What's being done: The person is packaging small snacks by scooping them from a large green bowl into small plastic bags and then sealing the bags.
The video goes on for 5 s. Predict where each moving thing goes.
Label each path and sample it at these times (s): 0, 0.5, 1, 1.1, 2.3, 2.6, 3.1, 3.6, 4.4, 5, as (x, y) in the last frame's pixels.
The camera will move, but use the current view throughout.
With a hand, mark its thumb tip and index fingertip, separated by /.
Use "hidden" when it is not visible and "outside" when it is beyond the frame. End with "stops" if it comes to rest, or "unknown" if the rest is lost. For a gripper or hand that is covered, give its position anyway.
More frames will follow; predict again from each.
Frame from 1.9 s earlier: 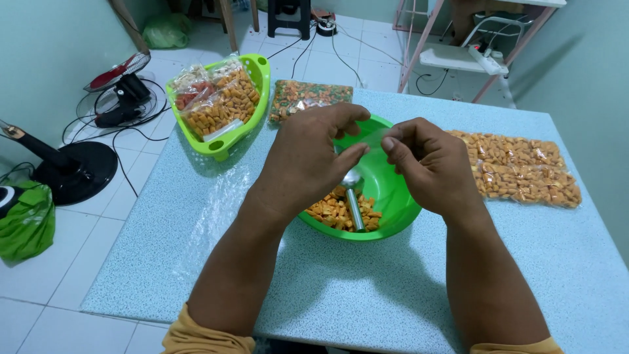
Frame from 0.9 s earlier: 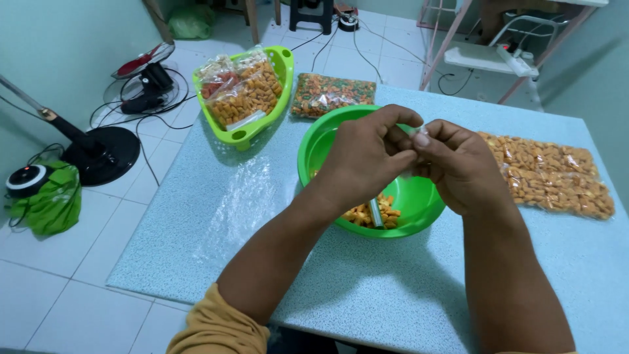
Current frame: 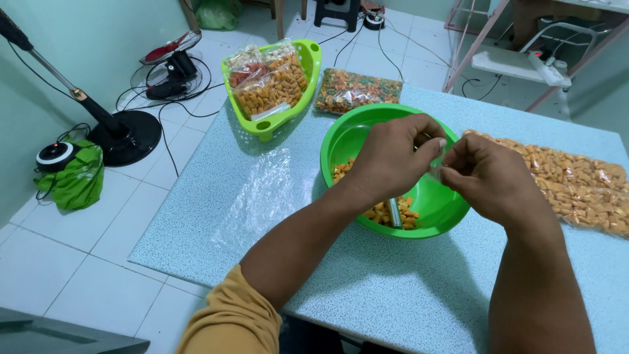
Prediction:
small clear plastic bag: (438, 165) (444, 159) (445, 158) (448, 159) (436, 149) (432, 150) (429, 154) (439, 148) (428, 151) (422, 151)
left hand: (441, 142)/(441, 146) (435, 166)/(435, 152) (450, 134)/(445, 140) (452, 141)/(448, 139) (442, 154)/(446, 120) (415, 145)/(434, 109) (415, 143)/(432, 108) (438, 137)/(441, 111) (409, 144)/(423, 117) (415, 143)/(422, 134)
right hand: (438, 175)/(450, 169) (452, 148)/(455, 150) (453, 160)/(453, 166) (447, 154)/(447, 169) (448, 146)/(456, 146) (450, 144)/(457, 146) (445, 153)/(447, 148) (451, 149)/(447, 149) (450, 149)/(453, 135) (425, 175)/(429, 163)

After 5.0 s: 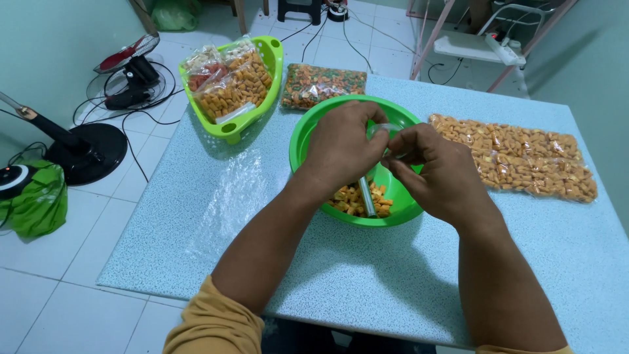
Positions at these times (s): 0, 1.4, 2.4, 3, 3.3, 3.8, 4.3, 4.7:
small clear plastic bag: (387, 140) (412, 152) (402, 138) (409, 147) (411, 147) (331, 203) (338, 224) (345, 226)
metal scoop: (366, 192) (366, 192) (366, 192) (366, 192) (366, 192) (366, 192) (352, 158) (378, 138)
left hand: (379, 132)/(385, 122) (403, 174)/(404, 179) (411, 158)/(399, 169) (409, 164)/(397, 174) (406, 164)/(405, 167) (343, 210)/(350, 199) (345, 220)/(353, 210) (348, 225)/(353, 217)
right hand: (392, 162)/(395, 150) (421, 157)/(417, 143) (411, 151)/(414, 144) (424, 150)/(423, 133) (427, 143)/(423, 143) (384, 197)/(364, 186) (367, 198)/(345, 189) (399, 116)/(399, 113)

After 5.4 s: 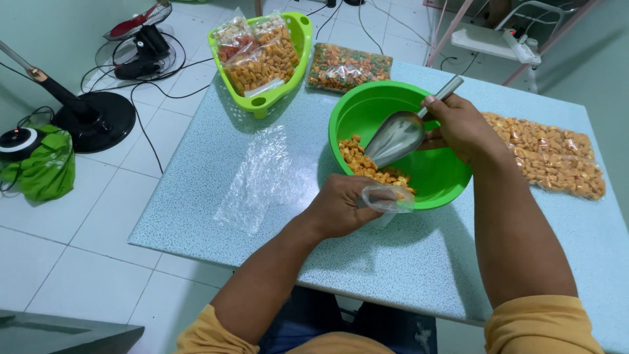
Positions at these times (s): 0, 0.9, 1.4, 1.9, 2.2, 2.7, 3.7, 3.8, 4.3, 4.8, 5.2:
small clear plastic bag: (385, 203) (380, 209) (394, 236) (395, 229) (395, 223) stops
metal scoop: (403, 133) (423, 124) (407, 141) (421, 134) (451, 139) (455, 164) (396, 130) (398, 133) (398, 136) (394, 136) (386, 133)
left hand: (389, 204)/(395, 198) (390, 225)/(398, 214) (392, 244)/(402, 237) (391, 236)/(401, 231) (395, 237)/(389, 238) (398, 237)/(392, 238) (394, 238)/(390, 237) stops
right hand: (429, 96)/(427, 104) (459, 92)/(446, 103) (434, 106)/(424, 117) (454, 97)/(440, 109) (482, 97)/(468, 109) (494, 116)/(478, 113) (417, 104)/(416, 106) (421, 105)/(419, 109) (424, 110)/(420, 114) (420, 112)/(413, 116) (411, 108)/(405, 114)

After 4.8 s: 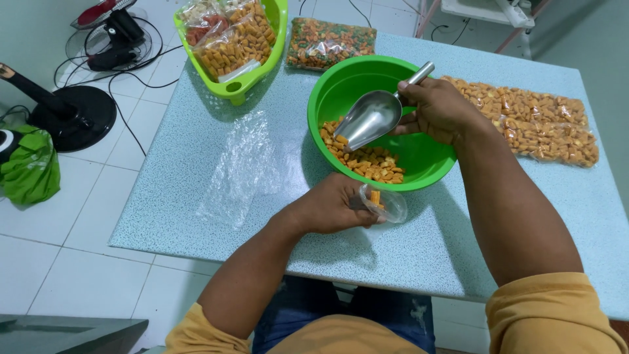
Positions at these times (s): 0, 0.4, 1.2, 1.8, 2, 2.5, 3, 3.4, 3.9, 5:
metal scoop: (376, 114) (367, 112) (374, 123) (378, 128) (387, 126) (438, 139) (417, 110) (382, 126) hidden (403, 112)
left hand: (381, 218)/(369, 223) (383, 220)/(370, 223) (384, 219)/(368, 223) (383, 219)/(367, 222) (385, 219)/(373, 222) (380, 220)/(383, 218) (381, 222)/(379, 220) (378, 220)/(381, 216) (381, 222)/(376, 223) (382, 222)/(379, 224)
right hand: (403, 86)/(397, 91) (393, 83)/(388, 90) (399, 87)/(396, 96) (398, 89)/(396, 97) (410, 88)/(406, 97) (482, 83)/(472, 68) (455, 70)/(458, 66) (405, 95)/(406, 99) unknown

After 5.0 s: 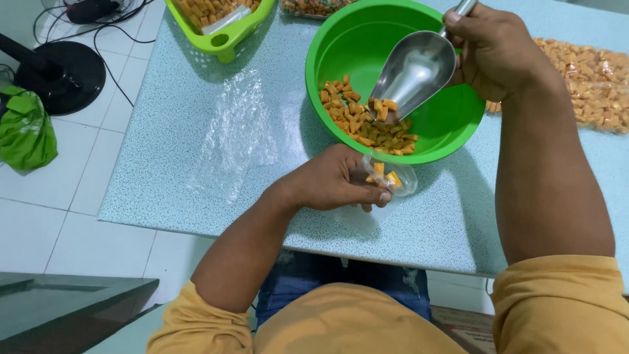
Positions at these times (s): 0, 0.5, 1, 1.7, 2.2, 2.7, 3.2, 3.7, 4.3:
small clear plastic bag: (386, 181) (374, 172) (375, 171) (379, 181) (376, 186) (378, 185) (378, 185) (378, 188) (378, 191)
metal scoop: (419, 69) (462, 67) (471, 61) (466, 80) (438, 118) (454, 113) (450, 118) (416, 71) (408, 96)
left hand: (388, 201)/(385, 201) (385, 183)/(384, 187) (381, 187)/(394, 181) (383, 195)/(388, 194) (381, 198)/(388, 195) (383, 204)/(389, 198) (385, 201)/(392, 196) (385, 206)/(395, 189) (385, 206)/(395, 191)
right hand: (447, 16)/(453, 29) (504, 16)/(496, 21) (520, 9)/(509, 16) (513, 18)/(499, 18) (485, 53)/(479, 34) (513, 47)/(510, 28) (501, 54)/(496, 33) (459, 31)/(472, 24) (446, 53)/(451, 45)

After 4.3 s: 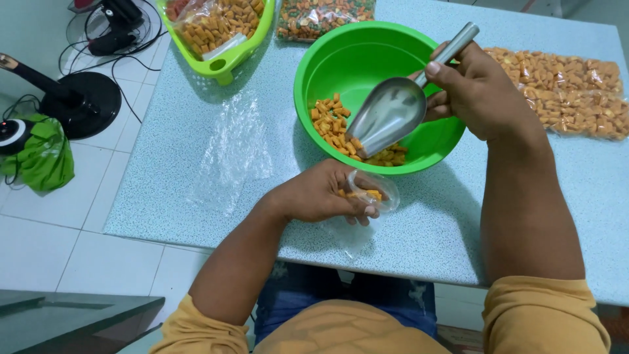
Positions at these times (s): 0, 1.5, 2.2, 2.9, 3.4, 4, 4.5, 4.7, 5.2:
metal scoop: (395, 110) (386, 105) (400, 100) (429, 122) (385, 95) (392, 106) (401, 98) (420, 93) (426, 105)
right hand: (427, 69)/(433, 62) (420, 67)/(422, 63) (441, 55)/(438, 56) (495, 65)/(484, 46) (421, 61)/(426, 57) (431, 63)/(428, 60) (444, 55)/(439, 57) (471, 45)/(458, 49) (490, 51)/(482, 47)

